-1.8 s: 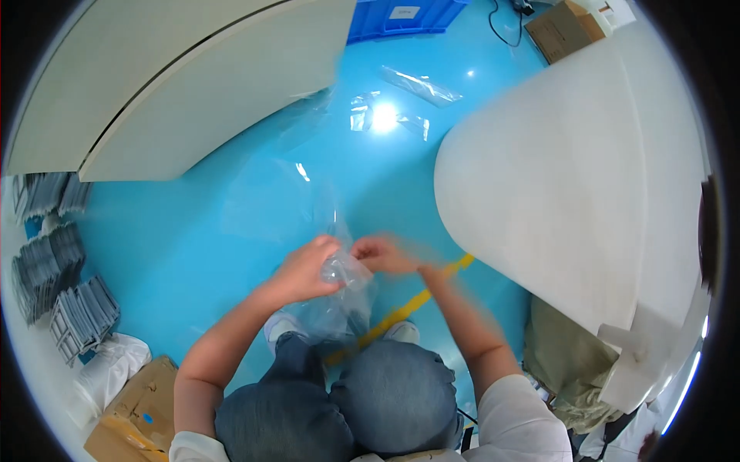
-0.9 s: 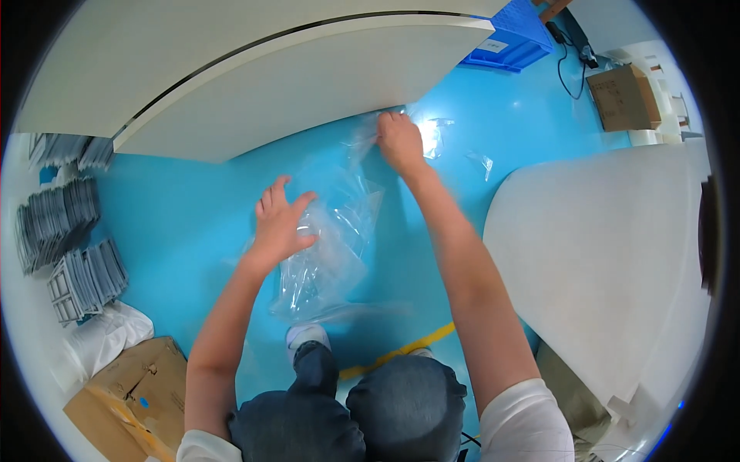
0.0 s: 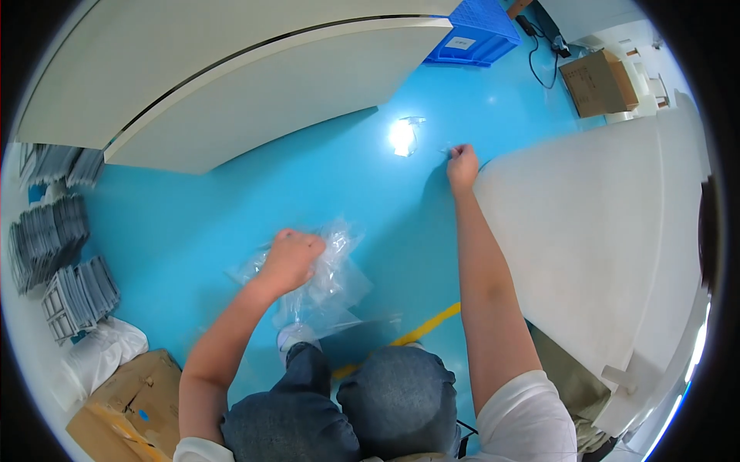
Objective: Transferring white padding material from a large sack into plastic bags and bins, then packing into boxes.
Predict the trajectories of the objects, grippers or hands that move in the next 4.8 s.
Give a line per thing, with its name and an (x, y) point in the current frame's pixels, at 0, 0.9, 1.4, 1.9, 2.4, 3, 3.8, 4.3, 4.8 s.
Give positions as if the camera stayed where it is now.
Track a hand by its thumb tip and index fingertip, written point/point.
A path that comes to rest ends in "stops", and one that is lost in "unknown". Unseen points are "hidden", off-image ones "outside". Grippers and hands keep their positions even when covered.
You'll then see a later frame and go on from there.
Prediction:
bundle of clear plastic film: (318, 277) (299, 295) (281, 305) (269, 296) (288, 245) (319, 222) (325, 228) (306, 257) outside
clear plastic film scrap: hidden (207, 366) (207, 366) (237, 386) hidden hidden hidden hidden hidden
clear plastic film scrap: hidden hidden (119, 98) (119, 98) (119, 98) (119, 98) (181, 96) hidden hidden
narrow clear plastic film scrap: hidden (155, 102) (155, 102) (155, 102) (155, 102) (155, 102) (194, 86) hidden hidden
left hand: (308, 265)/(316, 251) (315, 297)/(299, 282) (201, 342)/(193, 354) (295, 319)/(293, 317) (292, 255)/(298, 250) (143, 125)/(134, 110) (197, 118)/(198, 113) (307, 308)/(298, 295) outside
right hand: (447, 150)/(454, 146) (323, 315)/(296, 253) (324, 321)/(271, 284) (292, 298)/(284, 255) (315, 244)/(295, 196) (326, 227)/(314, 203) (326, 239)/(314, 216) (306, 239)/(293, 211) outside/(519, 429)

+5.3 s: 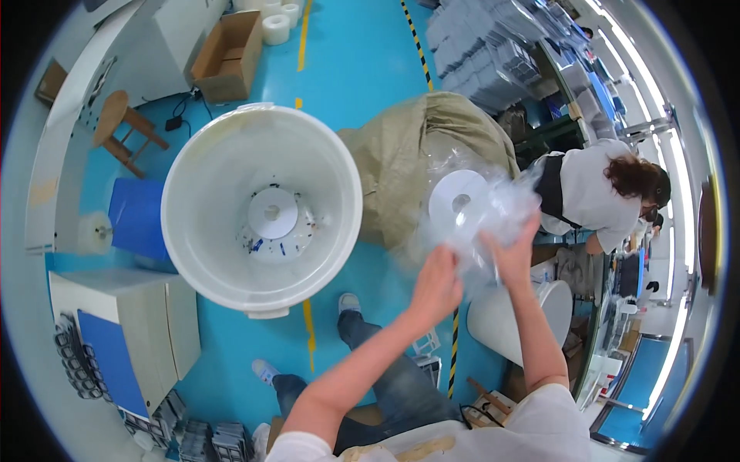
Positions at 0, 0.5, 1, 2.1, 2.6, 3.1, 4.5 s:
bundle of clear plastic film: (486, 225) (437, 172) hidden hidden hidden hidden hidden
large olive woven sack: (422, 162) (420, 157) (441, 132) (398, 119) (392, 63) (344, 34) outside
clear plastic film scrap: hidden hidden (242, 91) (242, 91) (242, 91) (242, 91) (380, 10)
left hand: (447, 280)/(445, 261) (390, 203)/(381, 205) (431, 183)/(400, 182) (408, 129)/(417, 133) (428, 83)/(428, 92) (250, 114)/(247, 118) (376, 23)/(375, 16)
right hand: (476, 237)/(519, 199) (433, 185)/(451, 156) (424, 197)/(417, 191) (414, 204)/(410, 200) (433, 88)/(424, 92) (379, 25)/(380, 30) (394, 14)/(394, 16)

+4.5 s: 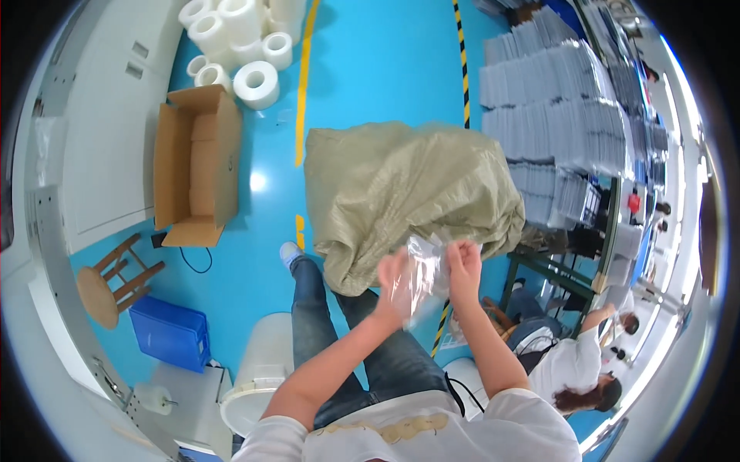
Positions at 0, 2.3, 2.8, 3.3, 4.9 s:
large olive woven sack: (410, 196) (386, 209) (411, 206) (397, 190) (382, 165)
open empty cardboard box: (199, 165) (199, 165) (219, 172) (253, 174) (255, 160)
clear plastic film scrap: hidden (167, 100) (167, 100) (167, 100) (270, 179)
left hand: (409, 284)/(412, 263) (193, 255)/(194, 263) (255, 258)/(253, 255) (300, 235)/(303, 247) (261, 216)/(271, 200)
right hand: (445, 254)/(444, 250) (436, 246)/(455, 263) (455, 254)/(470, 266) (452, 261)/(463, 255) (269, 186)/(266, 163)

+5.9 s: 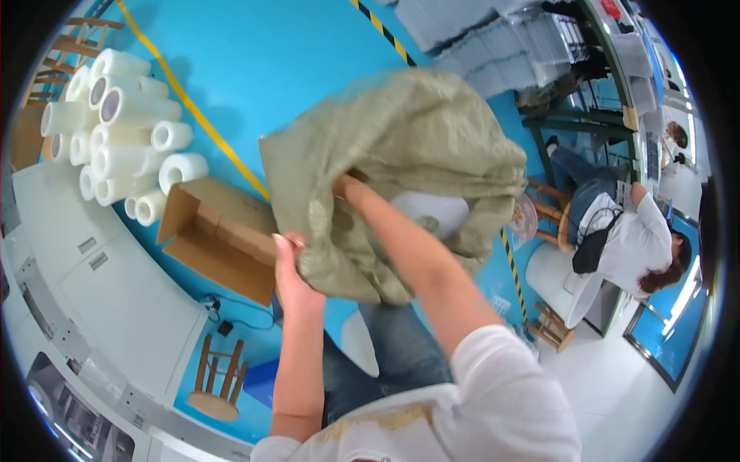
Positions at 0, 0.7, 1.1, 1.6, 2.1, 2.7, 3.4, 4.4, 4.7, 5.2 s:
large olive woven sack: (387, 173) (361, 183) (352, 179) (336, 180) (296, 7) hidden hidden hidden hidden hidden
open empty cardboard box: (222, 239) (222, 239) (222, 239) (218, 262) (72, 351) hidden hidden hidden hidden hidden
left hand: (275, 245)/(300, 252) (324, 240)/(325, 233) (299, 272)/(290, 268) (223, 317)/(226, 322) outside unknown
right hand: (310, 178)/(306, 152) (482, 213)/(460, 212) (399, 193)/(405, 178) (408, 170)/(420, 165) (346, 19)/(344, 4) unknown

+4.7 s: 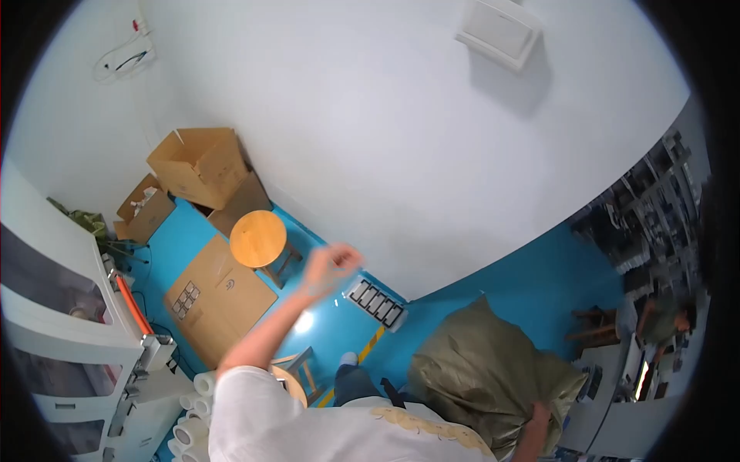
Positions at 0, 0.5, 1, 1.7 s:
large olive woven sack: (491, 375) (538, 342) (595, 293) (597, 185)
left hand: (351, 259)/(351, 258) (654, 364)/(657, 374) (663, 252)/(666, 265) (569, 177)/(553, 178)
right hand: (535, 403)/(542, 395) (556, 353)/(559, 349) (608, 280)/(607, 275) (608, 173)/(607, 170)

